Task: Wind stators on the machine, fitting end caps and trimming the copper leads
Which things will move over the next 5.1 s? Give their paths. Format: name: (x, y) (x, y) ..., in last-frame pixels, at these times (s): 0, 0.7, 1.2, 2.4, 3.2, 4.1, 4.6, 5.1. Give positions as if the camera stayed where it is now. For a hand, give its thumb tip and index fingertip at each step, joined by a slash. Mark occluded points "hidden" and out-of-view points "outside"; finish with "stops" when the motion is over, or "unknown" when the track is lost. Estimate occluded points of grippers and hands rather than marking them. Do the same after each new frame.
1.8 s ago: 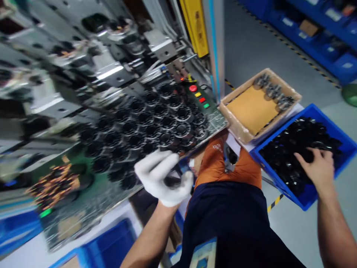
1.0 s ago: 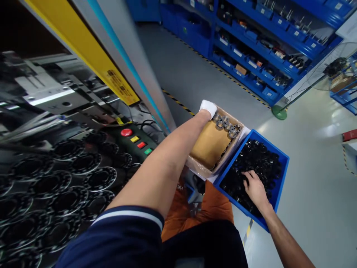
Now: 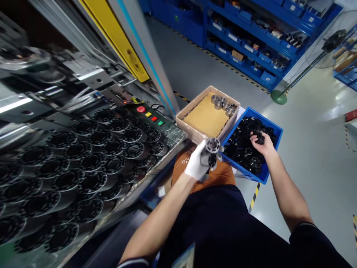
pair of steel stator cores: (212, 152) (201, 175) (187, 179) hidden (187, 182) (189, 180) (190, 174) (195, 183)
bunch of black plastic end caps: (260, 138) (229, 169) (225, 177) (207, 188) (218, 182) (211, 195) (222, 192) (216, 179)
left hand: (207, 137)/(216, 142) (220, 188)/(208, 159) (215, 189)/(200, 169) unknown
right hand: (253, 129)/(250, 129) (221, 167)/(217, 164) (219, 179)/(215, 167) (198, 200)/(195, 173) (211, 181)/(207, 174) (205, 189)/(196, 185) (209, 196)/(210, 170) (206, 181)/(218, 178)

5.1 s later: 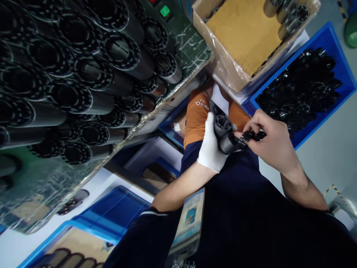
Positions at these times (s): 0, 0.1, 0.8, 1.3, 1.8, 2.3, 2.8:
pair of steel stator cores: (225, 134) (228, 139) (229, 142) (225, 138) (222, 134) (213, 133) (206, 140)
bunch of black plastic end caps: (253, 136) (252, 134) (259, 140) (260, 145) (267, 141) (249, 138) (252, 145)
left hand: (215, 106)/(230, 126) (227, 116)/(233, 127) (215, 125)/(232, 119) unknown
right hand: (236, 135)/(257, 136) (242, 132)/(259, 138) (239, 149)/(253, 130) (236, 152)/(248, 126) (268, 118)/(255, 124) (234, 147)/(240, 135) (233, 156)/(244, 143)

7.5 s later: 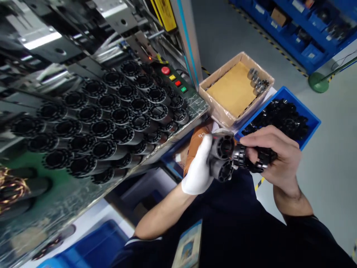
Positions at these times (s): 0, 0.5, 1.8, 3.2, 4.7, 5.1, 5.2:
pair of steel stator cores: (222, 157) (212, 163) (210, 150) (206, 150) (224, 161) (220, 161) (219, 162)
bunch of black plastic end caps: (254, 158) (232, 164) (235, 155) (235, 163) (247, 156) (244, 156) (244, 158)
left hand: (210, 128)/(234, 136) (199, 148)/(217, 142) (200, 134)/(210, 135) (202, 147)/(194, 135) (208, 143)/(225, 145) (208, 149)/(221, 146) (211, 151)/(219, 146)
right hand: (245, 146)/(240, 143) (222, 151)/(213, 153) (225, 161)/(234, 164) (211, 174)/(213, 149) (222, 170)/(233, 153) (222, 168)/(225, 145) (219, 168)/(222, 146)

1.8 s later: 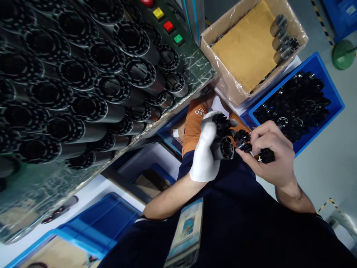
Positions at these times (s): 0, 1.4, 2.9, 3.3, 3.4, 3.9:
pair of steel stator cores: (222, 138) (219, 139) (239, 152) (233, 151) (232, 152) (218, 142)
bunch of black plastic end caps: (254, 147) (254, 157) (277, 152) (275, 153) (273, 156) (257, 147)
left hand: (211, 115)/(221, 116) (214, 135)/(201, 115) (221, 129)/(239, 131) (220, 136)/(233, 131) (224, 139)/(231, 131) (228, 132)/(223, 127)
right hand: (239, 152)/(254, 159) (223, 168)/(228, 137) (240, 165)/(257, 147) (238, 162)/(250, 136) (234, 162)/(245, 137) (262, 155)/(257, 150)

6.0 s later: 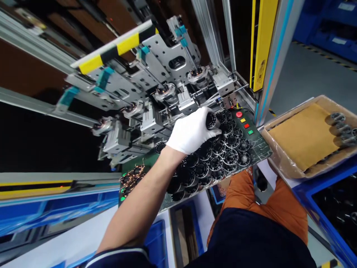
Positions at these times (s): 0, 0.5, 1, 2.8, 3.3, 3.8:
pair of steel stator cores: (339, 124) (339, 124) (339, 124) (333, 121) (294, 213) (291, 232)
left hand: (220, 129)/(210, 114) (224, 130)/(213, 115) (199, 183)/(199, 160) outside/(351, 111) (308, 209)/(313, 202) (311, 244)/(303, 214)

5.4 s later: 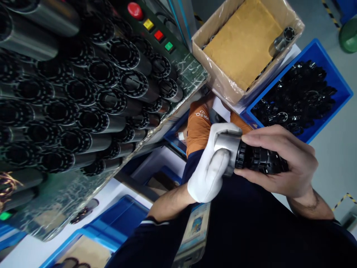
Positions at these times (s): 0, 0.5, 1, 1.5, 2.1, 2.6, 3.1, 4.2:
pair of steel stator cores: (229, 153) (217, 145) (208, 143) (208, 143) (215, 146) (216, 145) (225, 152) (213, 153)
bunch of black plastic end caps: (265, 160) (263, 166) (264, 151) (248, 163) (250, 164) (260, 163) (247, 152) (246, 156)
left hand: (222, 147)/(233, 134) (247, 165)/(225, 131) (242, 154)/(219, 131) (171, 118)/(208, 115) (195, 115)/(224, 118) (208, 143)/(202, 116) (215, 132)/(230, 137) (231, 164)/(216, 142)
right hand: (231, 170)/(239, 140) (229, 187)/(238, 164) (235, 161)/(243, 139) (222, 173)/(222, 150) (228, 169)/(222, 162) (231, 181)/(228, 152) (234, 155)/(228, 138) (241, 164)/(242, 150)

